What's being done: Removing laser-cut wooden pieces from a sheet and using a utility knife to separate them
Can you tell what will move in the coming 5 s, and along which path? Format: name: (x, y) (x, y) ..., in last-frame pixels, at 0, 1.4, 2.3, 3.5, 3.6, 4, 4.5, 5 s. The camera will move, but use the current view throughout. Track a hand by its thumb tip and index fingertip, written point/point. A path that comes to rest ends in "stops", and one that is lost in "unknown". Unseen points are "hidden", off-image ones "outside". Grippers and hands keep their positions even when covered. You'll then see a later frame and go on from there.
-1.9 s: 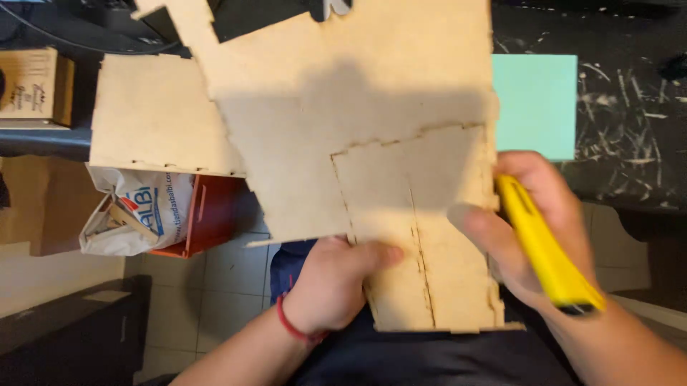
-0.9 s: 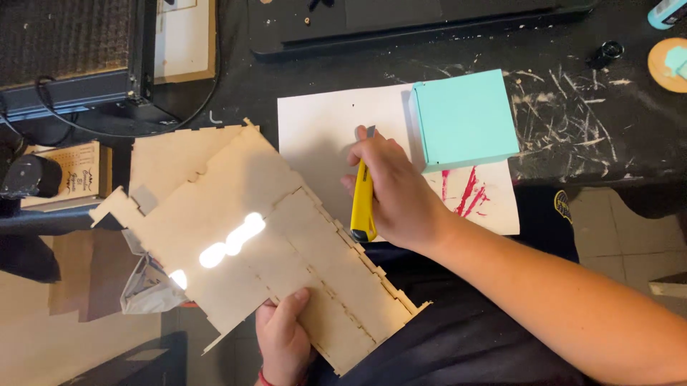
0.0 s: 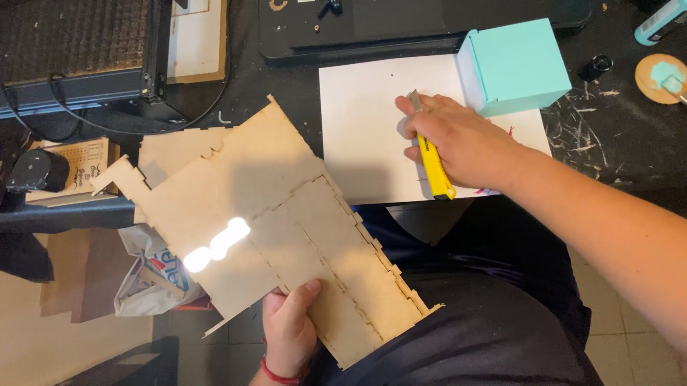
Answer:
large laser-cut wooden sheet: (263, 214) (383, 193) (371, 191) (371, 218) (371, 221) (369, 224) (388, 235) (387, 232)
yellow utility knife: (430, 155) (584, 283) outside (543, 372) (544, 372) (536, 362) (529, 377) outside
narrow notched wooden panel: (352, 255) (470, 297) (489, 299) (492, 281) (490, 284) (484, 287) (493, 287) (499, 290)
narrow notched wooden panel: (311, 282) (405, 302) (416, 305) (437, 308) (436, 311) (434, 310) (442, 319) (443, 320)
turquoise box: (513, 68) (533, 74) stops
white paper with red paint marks: (432, 129) hidden hidden hidden hidden hidden (521, 196) (521, 196)
left hand: (313, 284)/(318, 273) (408, 298)/(439, 268) (421, 297)/(428, 315) (441, 328)/(475, 320) (439, 329)/(478, 316) (442, 332)/(481, 316) (455, 339)/(496, 327) (455, 340)/(464, 363)
right hand: (412, 151)/(416, 140) (471, 270)/(452, 207) outside/(665, 178) (496, 322)/(500, 299) (499, 321)/(502, 298) (491, 313)/(498, 294) (491, 312)/(499, 309) (501, 333)/(508, 329)

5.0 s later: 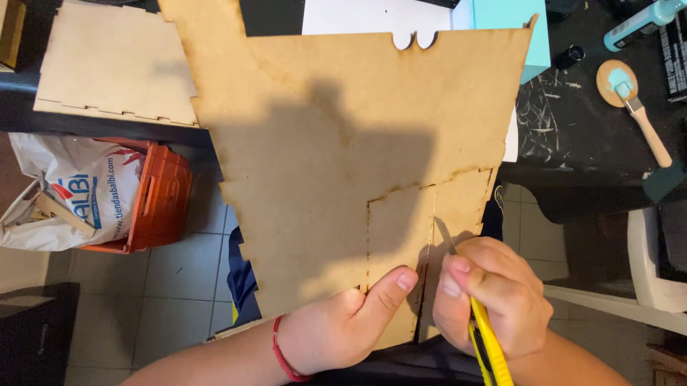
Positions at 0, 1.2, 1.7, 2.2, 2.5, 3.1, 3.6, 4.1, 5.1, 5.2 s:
large laser-cut wooden sheet: (354, 166) (396, 143) (373, 125) (291, 112) (161, 126) (84, 238) (180, 262) (97, 198) (47, 94) (147, 104)
yellow utility knife: (481, 327) (648, 246) (607, 232) (527, 280) (493, 278) (466, 270) (454, 239) (457, 264) (445, 153) (479, 177)
narrow notched wooden panel: (455, 236) (481, 268) (474, 257) (424, 226) (383, 223) (354, 220) (309, 202) (323, 186) (338, 87) (347, 105)
narrow notched wooden panel: (395, 262) (399, 262) (389, 249) (353, 230) (302, 246) (241, 262) (227, 238) (215, 218) (209, 224) (262, 234)
left hand: (405, 280)/(408, 305) (409, 269)/(439, 240) (402, 245)/(415, 228) (364, 226)/(325, 280) (315, 254)/(328, 226) (275, 254)/(284, 234) (251, 239)/(241, 215) (247, 222)/(245, 199) (200, 213)/(218, 187) (257, 235)/(270, 213)
right hand: (454, 272)/(462, 268) (502, 218)/(523, 139) (481, 221)/(500, 174) (447, 261)/(462, 207) (418, 272)/(428, 234) (390, 262)/(415, 255) (356, 237)/(387, 242) (373, 218)/(391, 241) (409, 129)/(412, 120) (439, 135)/(426, 122)

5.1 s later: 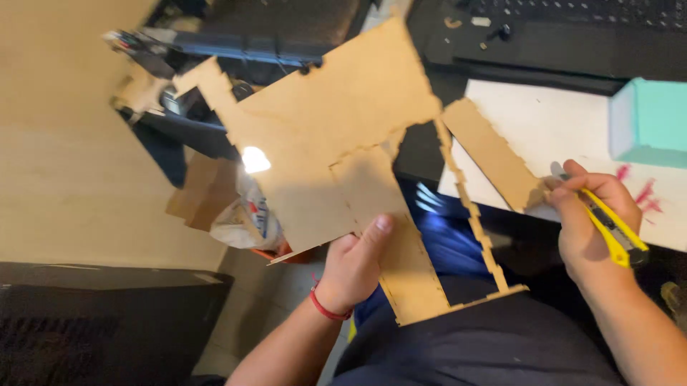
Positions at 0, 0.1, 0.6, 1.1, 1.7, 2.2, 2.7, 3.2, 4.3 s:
large laser-cut wooden sheet: (327, 145) (371, 154) (534, 175) (565, 188) (562, 186) (559, 183) (556, 184) (556, 193) (554, 203)
yellow utility knife: (601, 220) (644, 248) outside outside outside outside outside outside outside
narrow notched wooden panel: (494, 153) (505, 128) stops
narrow notched wooden panel: (386, 236) (421, 252) (558, 289) (585, 305) (578, 300) (577, 292) (577, 291) (575, 296) (575, 312)
left hand: (385, 226)/(396, 212) (417, 252)/(430, 237) (572, 286)/(607, 290) (597, 305)/(638, 311) (591, 299)/(627, 313) (590, 291)/(621, 307) (588, 289)/(624, 291) (586, 299)/(595, 328) (584, 324)/(548, 352)
right hand: (560, 193)/(564, 186) (595, 201)/(580, 189) outside outside outside (678, 272)/outside (673, 270)/outside (683, 278)/outside (661, 314)/(656, 308)

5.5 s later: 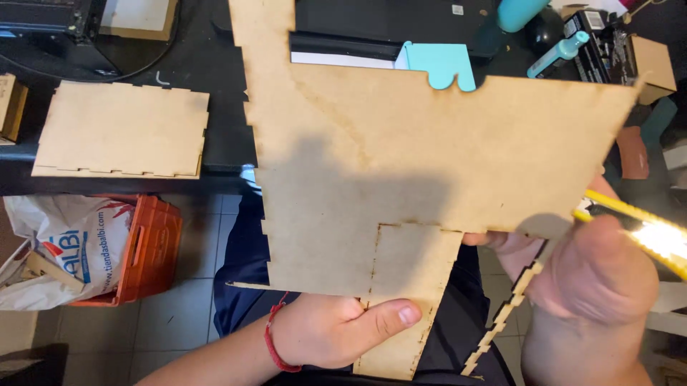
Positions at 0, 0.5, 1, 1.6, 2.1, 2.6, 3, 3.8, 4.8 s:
large laser-cut wooden sheet: (408, 177) (423, 161) (430, 159) (322, 136) (311, 147) (299, 149) (298, 157) (306, 171) (316, 188)
yellow utility knife: (639, 227) (631, 216) (608, 211) (486, 115) (505, 258) (418, 264) (408, 281) (401, 317) (423, 373)
narrow notched wooden panel: (406, 298) (411, 286) (409, 292) (367, 249) (358, 249) (343, 249) (340, 257) (349, 258) (360, 261)
left hand: (411, 308)/(443, 294) (350, 244)/(360, 206) (357, 248)/(366, 202) (291, 216)/(306, 176) (302, 209)/(310, 176) (296, 209)/(315, 189) (298, 214)/(311, 212) (301, 222)/(315, 212) (307, 225)/(320, 205)
right hand: (598, 225)/(529, 137) (557, 184)/(533, 119) (559, 188)/(525, 123) (433, 93)/(411, 88) (525, 294)/(463, 238) (372, 219)/(362, 198) (365, 230)/(359, 210) (368, 276)/(361, 258) (394, 339)/(385, 323)

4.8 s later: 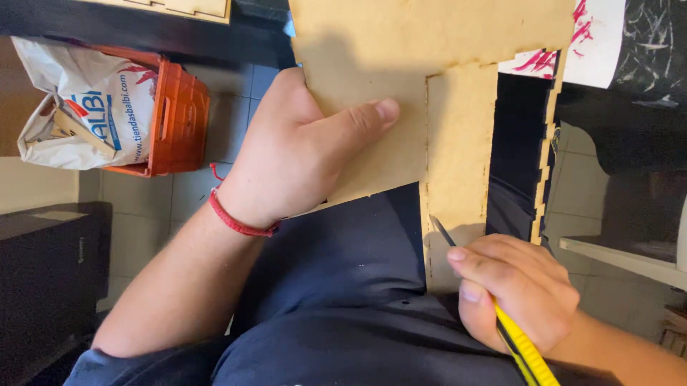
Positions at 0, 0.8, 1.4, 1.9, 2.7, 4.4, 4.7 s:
large laser-cut wooden sheet: (413, 48) outside (396, 21) (398, 43) (415, 2) hidden outside
yellow utility knife: (505, 327) (507, 289) (492, 299) (489, 314) (521, 353) outside outside
narrow notched wooden panel: (458, 177) (459, 144) (449, 157) (453, 164) (505, 123) hidden outside
left hand: (391, 109)/(408, 82) (385, 63)/(409, 31) (375, 85)/(397, 66) (379, 93)/(394, 79) (405, 45)/(412, 32) unknown
right hand: (471, 280)/(457, 257) (456, 224)/(457, 209) (455, 237)/(453, 231) (453, 257)/(453, 255) (465, 285)/(465, 276) outside outside

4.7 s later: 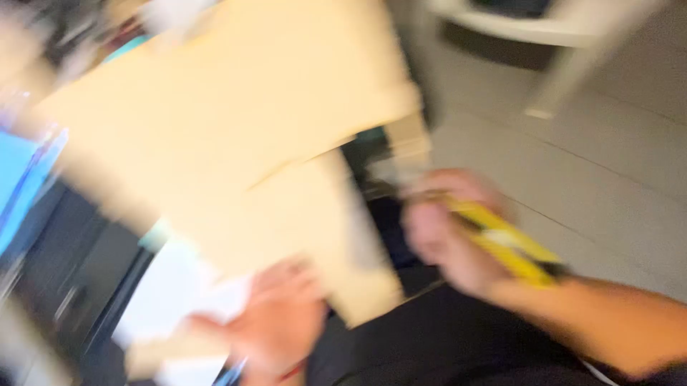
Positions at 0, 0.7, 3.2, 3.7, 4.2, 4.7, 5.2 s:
large laser-cut wooden sheet: (247, 129) (214, 288) hidden hidden (346, 113) (195, 279) (294, 112)
yellow utility knife: (494, 236) (329, 244) hidden hidden hidden (337, 371) hidden
narrow notched wooden panel: (327, 236) (289, 366) outside outside outside outside outside
left hand: (178, 302)/(279, 232) outside outside outside outside outside outside
right hand: (427, 224)/(418, 205) (300, 256)/(273, 195) unknown

